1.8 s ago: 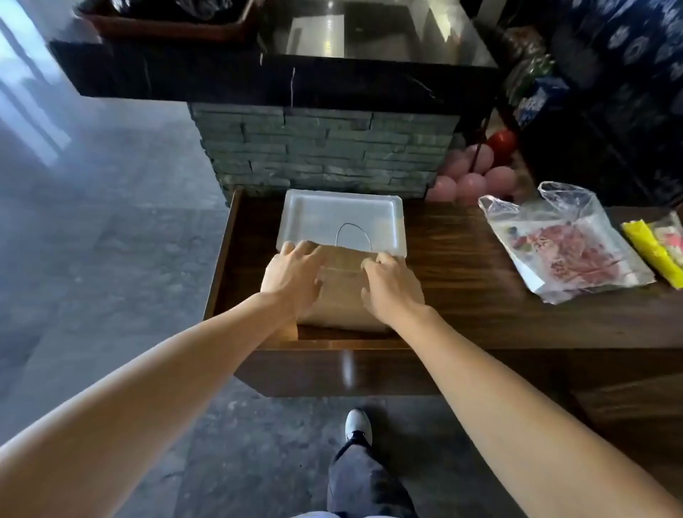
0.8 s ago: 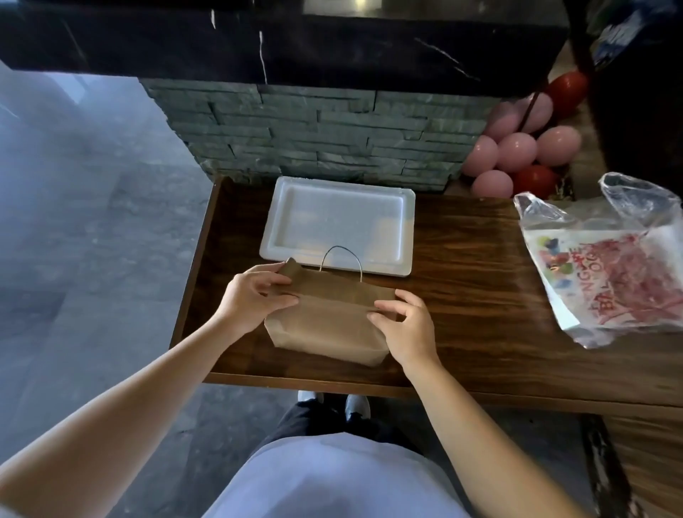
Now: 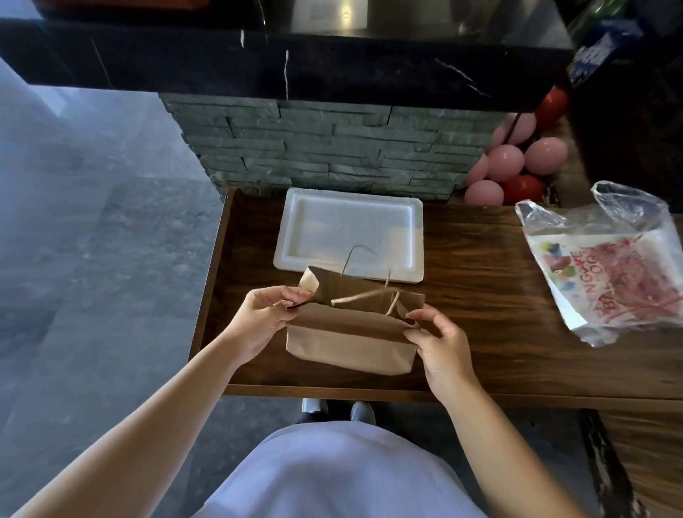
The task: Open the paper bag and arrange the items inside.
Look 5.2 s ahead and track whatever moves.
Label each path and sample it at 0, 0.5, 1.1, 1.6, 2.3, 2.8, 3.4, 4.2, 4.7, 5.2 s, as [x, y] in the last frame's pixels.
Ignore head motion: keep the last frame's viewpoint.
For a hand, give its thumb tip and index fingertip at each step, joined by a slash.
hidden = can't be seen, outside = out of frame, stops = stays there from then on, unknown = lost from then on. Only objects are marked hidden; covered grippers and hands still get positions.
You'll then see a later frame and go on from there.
orange-red packet with beige end: hidden hidden [324, 343] [324, 343] [324, 343] [308, 350] [313, 340] [316, 356] [327, 351] [324, 358]
left hand: [296, 314]/[308, 302] [327, 295]/[306, 303] [289, 306]/[291, 261] [285, 319]/[293, 273] [278, 337]/[298, 308] [282, 344]/[298, 307] [283, 347]/[294, 298] [284, 336]/[292, 298] [290, 331]/[294, 297] [294, 332]/[300, 295]
right hand: [403, 333]/[404, 318] [408, 315]/[408, 330] [403, 321]/[408, 304] [320, 371]/[329, 348] [346, 375]/[347, 310] [329, 346]/[323, 340] [315, 350]/[310, 323] [340, 357]/[334, 313] [353, 358]/[353, 339] [349, 345]/[349, 326]

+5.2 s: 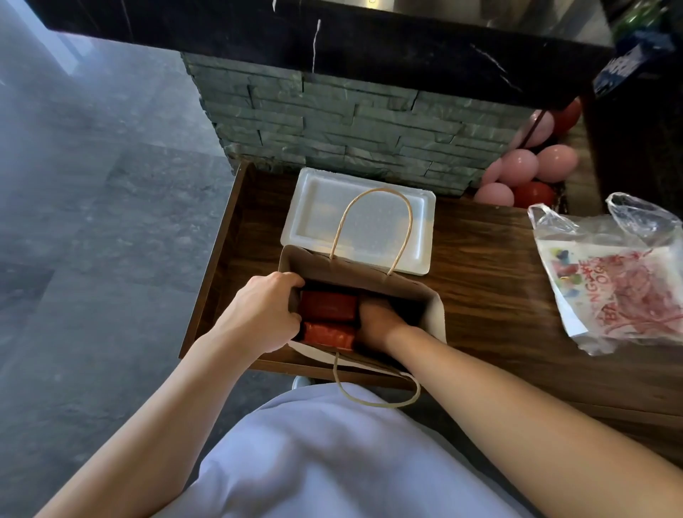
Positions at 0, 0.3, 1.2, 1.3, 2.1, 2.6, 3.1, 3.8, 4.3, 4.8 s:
brown paper bag: [361, 312] [360, 311] [356, 321] [350, 322] [364, 311] [357, 317] [361, 320] [373, 315] [371, 319] [374, 314]
small round beige container: hidden hidden hidden hidden [375, 334] [370, 338] [375, 335] [383, 333] [382, 339] [395, 338]
left hand: [300, 307]/[308, 272] [301, 311]/[312, 272] [286, 314]/[309, 295] [291, 312]/[311, 292] [282, 328]/[306, 322] [302, 323]/[316, 304] [301, 325]/[318, 308] [307, 327]/[322, 312] [308, 324]/[327, 307] [309, 324]/[337, 269]
right hand: [351, 328]/[351, 310] [339, 321]/[337, 300] [321, 337]/[329, 304] [310, 320]/[313, 296] [388, 341]/[392, 332] [353, 329]/[355, 328] [359, 302]/[370, 318] [379, 296]/[387, 297] [385, 335]/[395, 319] [458, 308]/[445, 304]

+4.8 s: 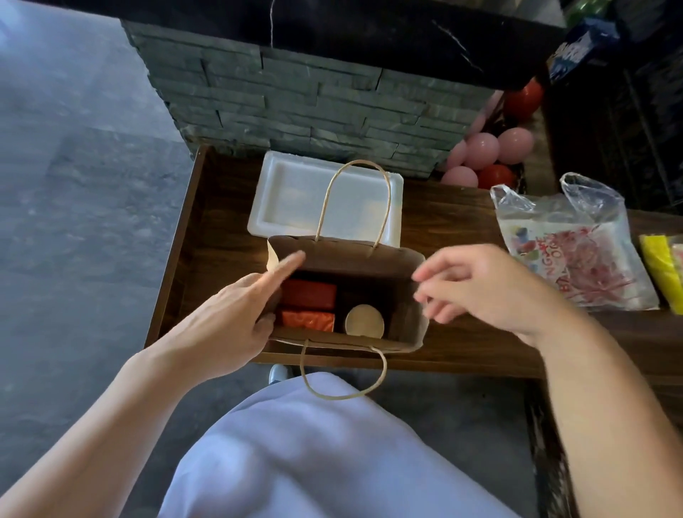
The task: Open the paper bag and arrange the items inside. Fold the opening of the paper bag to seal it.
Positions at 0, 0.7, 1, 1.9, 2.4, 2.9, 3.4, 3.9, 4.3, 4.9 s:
brown paper bag: [344, 296] [336, 302] [335, 303] [332, 310] [330, 313] [324, 313] [325, 310] [330, 305] [332, 311] [333, 312]
left hand: [278, 310]/[304, 253] [271, 325]/[271, 289] [277, 316]/[278, 283] [277, 272]/[269, 267] [290, 319]/[290, 299] [284, 317]/[289, 302] [279, 311]/[275, 292] [281, 316]/[279, 269] [287, 312]/[291, 291] [289, 301]/[289, 294]
right hand: [424, 285]/[411, 282] [383, 339]/[384, 307] [390, 330]/[388, 309] [394, 303]/[400, 296] [370, 328]/[374, 306] [347, 323]/[338, 313] [355, 316]/[355, 298] [375, 317]/[390, 292] [377, 319]/[381, 299] [372, 322]/[376, 305]

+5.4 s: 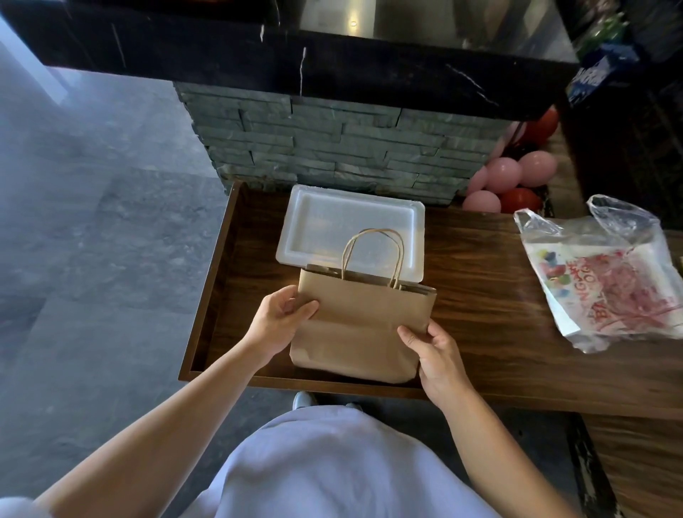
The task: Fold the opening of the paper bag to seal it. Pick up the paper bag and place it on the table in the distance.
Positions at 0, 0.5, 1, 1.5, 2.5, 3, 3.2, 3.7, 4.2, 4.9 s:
brown paper bag: [361, 326] [358, 326] [357, 328] [357, 333] [356, 333] [353, 332] [354, 333] [358, 336] [363, 333] [143, 478]
left hand: [315, 302]/[317, 295] [316, 305]/[321, 280] [321, 332]/[322, 316] [318, 328]/[314, 324] [307, 330]/[313, 319] [311, 329]/[315, 321] [313, 331]/[315, 322] [309, 334]/[312, 321] [314, 336]/[316, 328] outside
right hand: [398, 329]/[400, 316] [395, 328]/[398, 310] [390, 339]/[393, 332] [397, 333]/[404, 345] [396, 344]/[396, 337] [348, 331]/[345, 329] [383, 341]/[384, 337] [396, 350]/[400, 341] [401, 336]/[406, 327] [222, 428]/[219, 415]

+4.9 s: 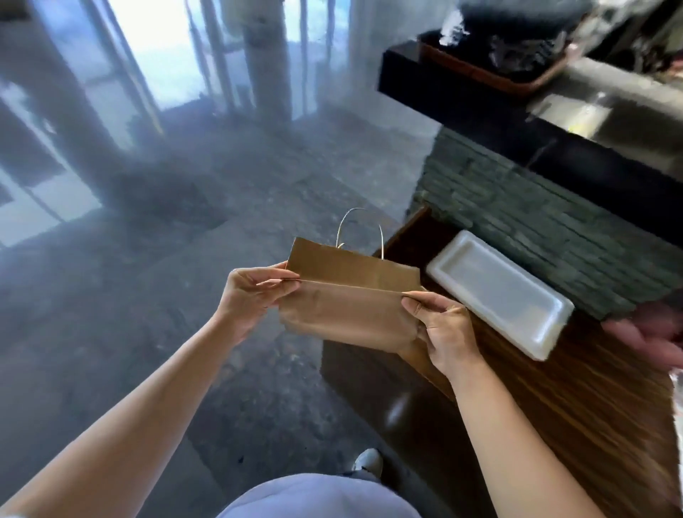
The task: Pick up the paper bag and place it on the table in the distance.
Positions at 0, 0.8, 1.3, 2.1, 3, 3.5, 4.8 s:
brown paper bag: [350, 297] outside outside hidden hidden hidden hidden
left hand: [298, 286]/[299, 276] outside unknown
right hand: [402, 305]/[402, 298] outside outside unknown

